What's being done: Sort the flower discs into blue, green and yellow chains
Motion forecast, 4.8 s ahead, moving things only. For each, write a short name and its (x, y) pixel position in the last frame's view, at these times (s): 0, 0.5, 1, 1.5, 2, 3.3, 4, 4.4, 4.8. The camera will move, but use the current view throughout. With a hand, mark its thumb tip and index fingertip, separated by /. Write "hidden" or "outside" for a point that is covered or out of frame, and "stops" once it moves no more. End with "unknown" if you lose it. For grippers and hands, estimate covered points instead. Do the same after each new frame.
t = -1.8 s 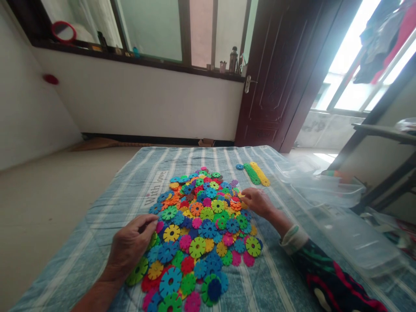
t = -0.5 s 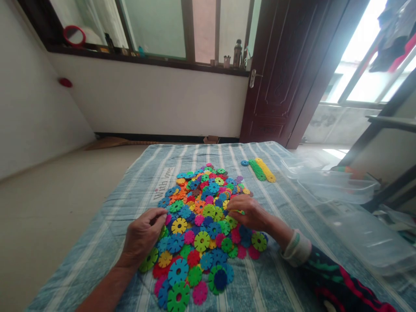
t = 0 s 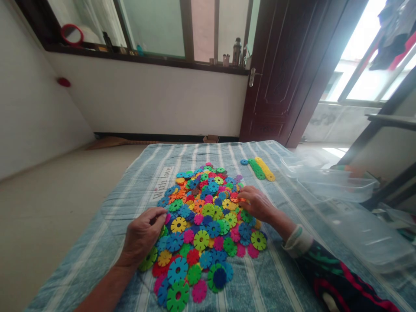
yellow flower disc: hidden (243, 203) (245, 202) (255, 193) (272, 177) (271, 176) (271, 176) hidden hidden
yellow flower disc: hidden hidden hidden (230, 202) (230, 202) (230, 202) (227, 203) (272, 174) (273, 177)
right hand: (238, 203)/(236, 202) (245, 209)/(234, 201) (246, 211)/(238, 202) (258, 191)/(256, 192) (276, 176)/(271, 174) (247, 186)/(245, 185) (227, 200)/(228, 202) (273, 173)/(271, 173) (275, 176)/(274, 175)

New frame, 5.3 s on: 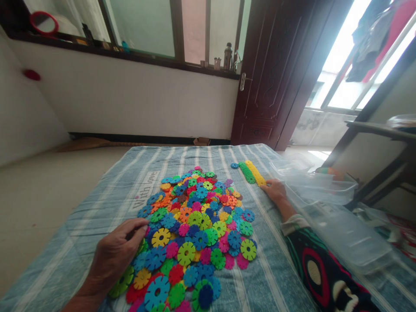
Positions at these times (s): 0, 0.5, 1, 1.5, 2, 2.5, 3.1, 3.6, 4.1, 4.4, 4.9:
yellow flower disc: hidden hidden hidden hidden (213, 205) (252, 179) (264, 185) stops
right hand: (261, 185)/(265, 184) (261, 184)/(265, 182) (226, 196)/(223, 192) (209, 214)/(209, 213) (216, 209)/(215, 210) (255, 177)/(252, 177) (267, 182)/(264, 183) (261, 186)/(263, 183) (261, 186)/(263, 181) (261, 185)/(263, 180) (261, 182)/(264, 178)

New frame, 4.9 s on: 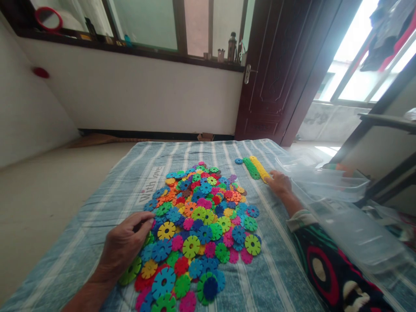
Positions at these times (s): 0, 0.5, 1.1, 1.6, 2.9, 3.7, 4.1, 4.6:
left hand: (153, 220)/(154, 218) (153, 220)/(154, 218) (153, 220)/(154, 218) (153, 220)/(154, 218) (152, 221)/(155, 218) (164, 222)/(167, 221) (185, 215)/(188, 207) (192, 225)/(200, 216)
right hand: (266, 178)/(269, 174) (238, 189)/(236, 188) (224, 203)/(224, 207) (220, 205)/(218, 206) (224, 203)/(221, 201) (219, 210)/(217, 203) (220, 206)/(218, 201) (217, 211)/(215, 204)

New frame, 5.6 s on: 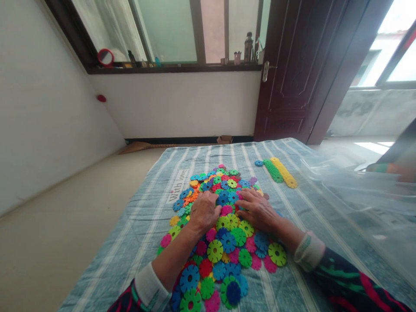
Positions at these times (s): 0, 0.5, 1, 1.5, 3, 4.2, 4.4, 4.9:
yellow flower disc: hidden hidden hidden hidden (202, 179) (236, 201) (242, 198) (249, 192)
green flower disc: hidden (221, 199) (213, 192) (208, 192) hidden hidden hidden hidden
left hand: (219, 206)/(219, 200) (223, 206)/(224, 199) (206, 197)/(208, 193) (200, 189)/(206, 187) (203, 182)/(203, 183) (234, 203)/(233, 210) (227, 196)/(226, 204) (196, 183)/(193, 186)
right hand: (238, 213)/(235, 207) (238, 211)/(235, 204) (238, 211)/(235, 205) (238, 210)/(237, 208) (237, 209)/(240, 212) (241, 200)/(239, 204) (245, 197)/(243, 201) (252, 191)/(251, 194)

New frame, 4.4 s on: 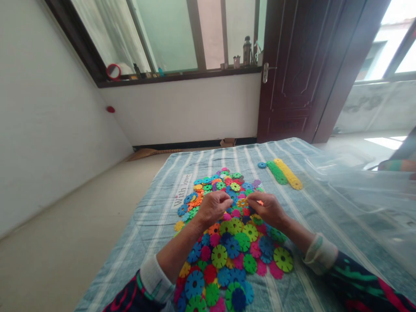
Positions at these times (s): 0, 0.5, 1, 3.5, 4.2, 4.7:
yellow flower disc: (246, 201) (252, 195) (254, 192) (264, 193) (266, 185) (296, 182)
left hand: (230, 200)/(229, 207) (200, 187)/(197, 190) (197, 190)/(196, 190) unknown
right hand: (248, 200)/(246, 204) (256, 193)/(254, 197) (258, 191)/(256, 195) (265, 184)/(261, 182) (265, 189)/(265, 185) (291, 184)/(299, 185)

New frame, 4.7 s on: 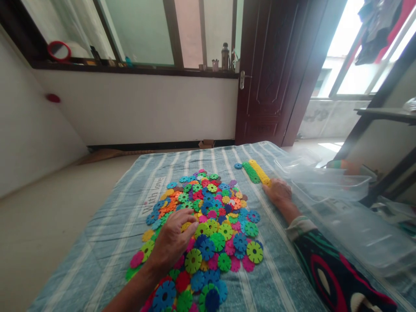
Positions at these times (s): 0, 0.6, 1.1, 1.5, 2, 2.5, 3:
left hand: (198, 222)/(199, 226) (185, 230)/(186, 232) (182, 234)/(183, 235) (206, 243)/(206, 225) (212, 261)/(213, 243) (204, 239)/(205, 232) (201, 218)/(205, 212)
right hand: (264, 185)/(270, 185) (265, 186)/(272, 186) (265, 187)/(273, 187) (252, 189)/(252, 185) (216, 225)/(213, 219) (219, 225)/(221, 221) (240, 217)/(238, 217)

